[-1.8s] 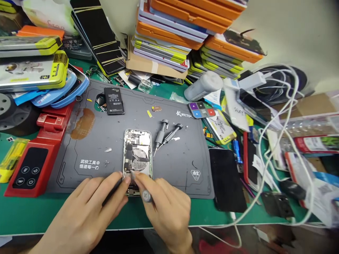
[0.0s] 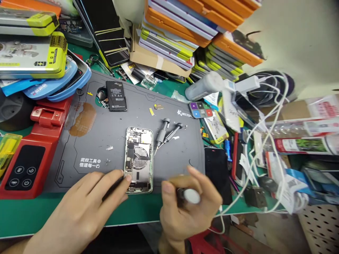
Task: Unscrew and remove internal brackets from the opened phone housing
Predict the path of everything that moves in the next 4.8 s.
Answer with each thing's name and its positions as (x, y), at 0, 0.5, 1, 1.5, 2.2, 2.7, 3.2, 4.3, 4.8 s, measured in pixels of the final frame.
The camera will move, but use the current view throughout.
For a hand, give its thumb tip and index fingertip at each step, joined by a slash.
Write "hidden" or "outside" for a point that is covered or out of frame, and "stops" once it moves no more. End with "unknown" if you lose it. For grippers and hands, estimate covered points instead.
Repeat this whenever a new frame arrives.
gray precision screwdriver: (186, 195) (189, 160) (182, 150) (174, 140) stops
slim dark gray precision screwdriver: (172, 133) (172, 133) (171, 124) (211, 146) (191, 135) (247, 211) (229, 181) (191, 168) (212, 177)
left hand: (116, 194)/(130, 180) (115, 202)/(116, 200) (117, 205)/(118, 208) (111, 203)/(110, 215) (113, 199)/(116, 205) (117, 198)/(118, 203) (115, 197)/(115, 205) (83, 170)/(85, 164) (53, 186)/(66, 189)
right hand: (168, 178)/(186, 165) (190, 159)/(190, 145) (170, 124)/(173, 115) (216, 143)/(221, 125) (177, 131)/(178, 134) (226, 196)/(323, 227) (215, 172)/(223, 153) (185, 164)/(183, 159) (203, 180)/(246, 168)

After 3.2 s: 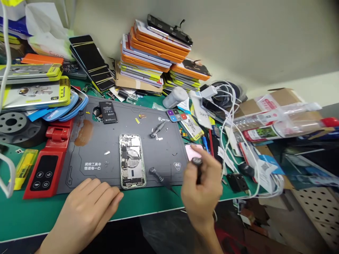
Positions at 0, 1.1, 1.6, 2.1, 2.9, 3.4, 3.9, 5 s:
slim dark gray precision screwdriver: (197, 165) (175, 163) (187, 165) (153, 184) (148, 183) (143, 179) (152, 181) (138, 185)
left hand: (116, 192)/(117, 198) (89, 171)/(90, 167) (73, 177)/(80, 181) (110, 184)/(110, 190) (109, 186)/(111, 193) (112, 192)/(118, 198) (115, 192)/(124, 188) (114, 195)/(115, 207)
right hand: (186, 160)/(189, 145) (168, 159)/(168, 156) (179, 167)/(200, 152) (149, 185)/(180, 163) (144, 184)/(167, 164) (147, 176)/(155, 151) (140, 179)/(165, 176) (146, 189)/(157, 187)

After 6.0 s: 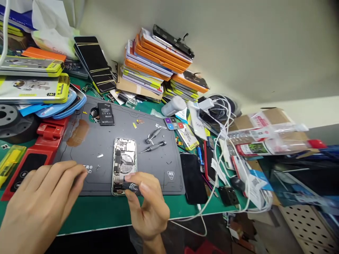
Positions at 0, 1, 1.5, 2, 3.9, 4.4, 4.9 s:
gray precision screwdriver: (154, 134) (194, 136) (133, 194) (133, 189) (157, 188) (133, 175) (128, 173)
slim dark gray precision screwdriver: (131, 186) (160, 166) stops
left hand: (77, 183)/(82, 172) (78, 196)/(78, 208) (92, 202)/(101, 204) (97, 206)/(104, 208) (101, 206)/(112, 202) (109, 202)/(115, 208) (108, 200)/(117, 205)
right hand: (137, 193)/(149, 190) (185, 142)/(183, 130) (135, 193)/(154, 166) (134, 191)/(150, 164) (151, 187)/(184, 173) (129, 175)/(140, 166) (134, 184)/(137, 166)

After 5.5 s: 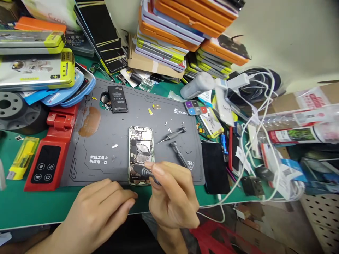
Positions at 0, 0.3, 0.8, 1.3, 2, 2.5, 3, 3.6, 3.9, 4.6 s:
gray precision screwdriver: (147, 172) (149, 173) (159, 173) (198, 179) (200, 181) (202, 180) (152, 178) (166, 181) (166, 181) (195, 182)
left hand: (127, 198)/(136, 199) (115, 191)/(122, 182) (107, 166)/(111, 161) (115, 183)/(119, 176) (132, 180)/(136, 176) (130, 182)/(137, 177) (92, 183)/(99, 180) (128, 201)/(137, 199) (127, 198)/(136, 201) (125, 189)/(132, 176)
right hand: (157, 176)/(159, 165) (158, 173)/(155, 166) (155, 172)/(162, 167) (187, 178)/(238, 179) (191, 180)/(240, 178) (193, 179)/(242, 176) (152, 182)/(160, 169) (168, 181)/(181, 155) (167, 180)/(180, 155) (193, 182)/(235, 168)

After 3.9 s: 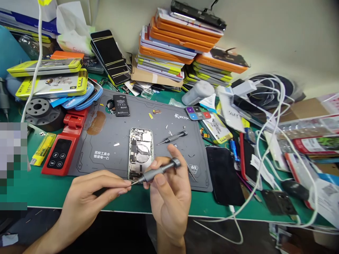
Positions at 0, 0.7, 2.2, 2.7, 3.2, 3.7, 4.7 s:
gray precision screwdriver: (157, 171) (183, 172) (146, 172) (145, 172) (132, 159) (143, 176) (139, 175)
left hand: (123, 185)/(130, 187) (123, 180)/(129, 169) (119, 184)/(131, 172) (121, 182)/(131, 172) (87, 182)/(93, 194) (110, 189)/(115, 184) (108, 192)/(115, 192)
right hand: (159, 171)/(170, 148) (183, 174)/(215, 156) (158, 178)/(162, 168) (149, 173)/(157, 167) (130, 162)/(137, 146) (149, 177)/(161, 154) (144, 175)/(150, 151)

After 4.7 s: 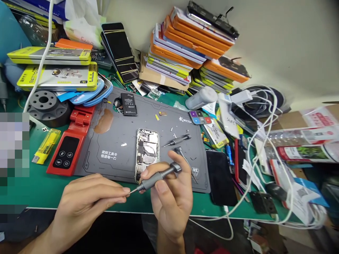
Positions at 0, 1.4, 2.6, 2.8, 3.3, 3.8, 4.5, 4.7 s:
gray precision screwdriver: (156, 178) (156, 174) (196, 183) (195, 182) (191, 173) (146, 156) (162, 166) (161, 166)
left hand: (121, 195)/(129, 194) (126, 180)/(131, 174) (145, 162)/(143, 160) (143, 163)/(143, 162) (138, 167)/(143, 165) (123, 171)/(116, 188) (126, 184)/(136, 179) (125, 182)/(137, 179)
right hand: (160, 178)/(170, 154) (164, 182)/(172, 173) (183, 180)/(236, 181) (183, 178)/(237, 180) (182, 175)/(224, 171) (153, 165)/(152, 161) (166, 167)/(176, 146) (166, 166)/(173, 145)

